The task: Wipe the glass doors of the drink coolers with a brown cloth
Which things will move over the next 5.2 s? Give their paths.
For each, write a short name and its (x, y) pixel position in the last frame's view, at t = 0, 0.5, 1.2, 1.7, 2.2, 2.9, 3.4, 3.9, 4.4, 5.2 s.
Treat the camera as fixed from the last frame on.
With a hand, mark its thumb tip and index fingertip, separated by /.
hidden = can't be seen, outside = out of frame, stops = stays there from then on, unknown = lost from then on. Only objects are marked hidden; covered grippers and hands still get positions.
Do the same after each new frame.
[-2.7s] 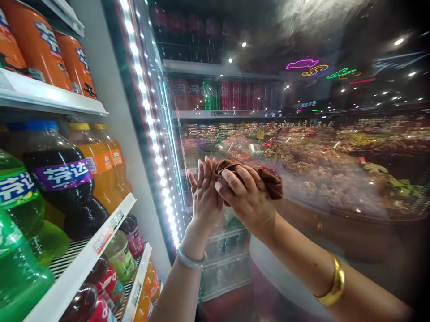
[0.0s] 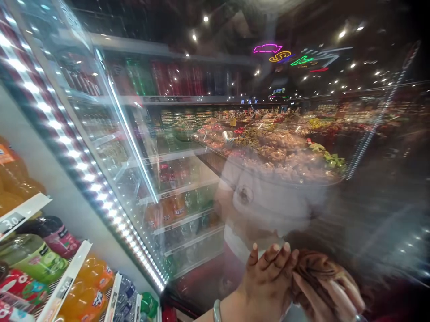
red-framed glass cooler door: (249, 152) (249, 152) (249, 152) (198, 119) (210, 106) (194, 138) (206, 185) (215, 188) (219, 188) (222, 227)
left hand: (288, 279)/(293, 254) (333, 282)/(343, 251) unknown

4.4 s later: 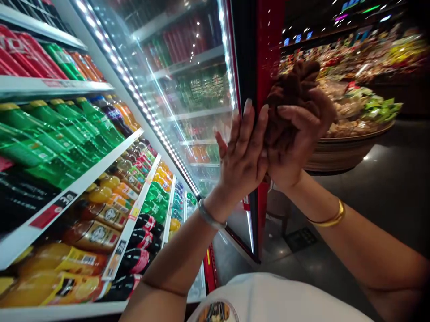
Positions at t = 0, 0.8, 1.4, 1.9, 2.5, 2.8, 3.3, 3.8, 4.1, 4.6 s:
brown cloth: (290, 100) (266, 204) (237, 231) (210, 245) outside outside outside (19, 163) (70, 171) (73, 157)
red-framed glass cooler door: (202, 116) (207, 134) (145, 148) (104, 151) (63, 159) (64, 163) (57, 156) (93, 145) (103, 141) (100, 142)
left hand: (261, 147)/(263, 111) (255, 218)/(255, 193) (237, 253)/(227, 232) (202, 274)/(175, 252) (47, 297)/outside (66, 289)/outside (24, 260)/outside (77, 177)/(28, 153) (98, 180)/(67, 160) (116, 172)/(80, 162)
right hand: (273, 131)/(276, 109) (256, 213)/(260, 218) (247, 245)/(243, 255) (210, 256)/(210, 260) (1, 301)/outside (18, 292)/outside outside (59, 186)/(21, 167) (91, 189)/(62, 186) (90, 181)/(70, 165)

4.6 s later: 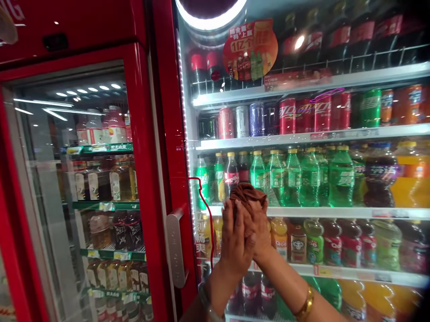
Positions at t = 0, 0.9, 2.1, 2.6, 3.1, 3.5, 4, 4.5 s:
brown cloth: (247, 199) (240, 202) (247, 216) (259, 222) (273, 236) (288, 246) (272, 235) (257, 226)
left hand: (252, 235)/(239, 208) (245, 211)/(245, 208) (259, 226)/(259, 224) (272, 236)/(274, 232) (276, 242)/(280, 241) (292, 253)/(298, 254) unknown
right hand: (239, 219)/(237, 204) (269, 206)/(268, 189) (293, 218)/(289, 202) (298, 222)/(298, 206) (298, 226)/(299, 210) (299, 229)/(299, 213) (300, 233)/(298, 216) (303, 243)/(300, 227)

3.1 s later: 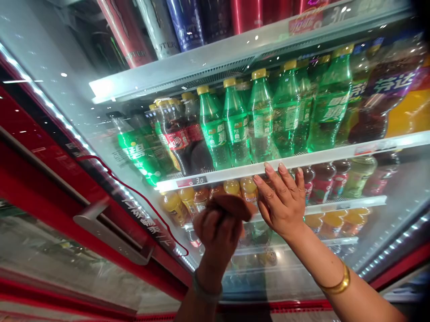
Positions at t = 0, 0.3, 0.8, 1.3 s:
brown cloth: (227, 209) (247, 213) (229, 206) (211, 199)
left hand: (232, 214)/(234, 216) (252, 219)/(256, 222) unknown
right hand: (258, 192)/(255, 178) (259, 196)/(255, 181) (260, 200)/(256, 185) (265, 207)/(258, 195)

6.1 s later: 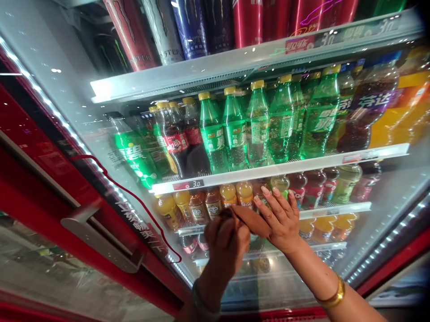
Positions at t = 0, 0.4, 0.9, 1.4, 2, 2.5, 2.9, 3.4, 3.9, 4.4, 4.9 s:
brown cloth: (237, 219) (245, 221) (261, 216) (277, 218) (280, 221) (264, 190) (250, 217) (285, 220) (323, 207) (333, 202) (320, 182)
right hand: (263, 213)/(256, 200) (264, 214)/(258, 200) (289, 207)/(292, 196) (293, 210)/(294, 198) (294, 212)/(297, 197) (291, 210)/(293, 197) (291, 208)/(291, 194) (301, 212)/(294, 198) (341, 198)/(354, 181) (348, 201)/(354, 182) (357, 198)/(364, 182)

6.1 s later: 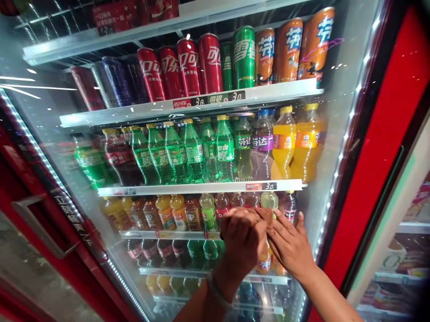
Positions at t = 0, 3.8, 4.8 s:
brown cloth: (250, 222) (284, 224) (242, 219)
left hand: (253, 225)/(262, 224) (247, 248)/(239, 218) (207, 235)/(196, 214)
right hand: (270, 235)/(260, 221) (269, 228)/(274, 215) (233, 219)/(237, 209)

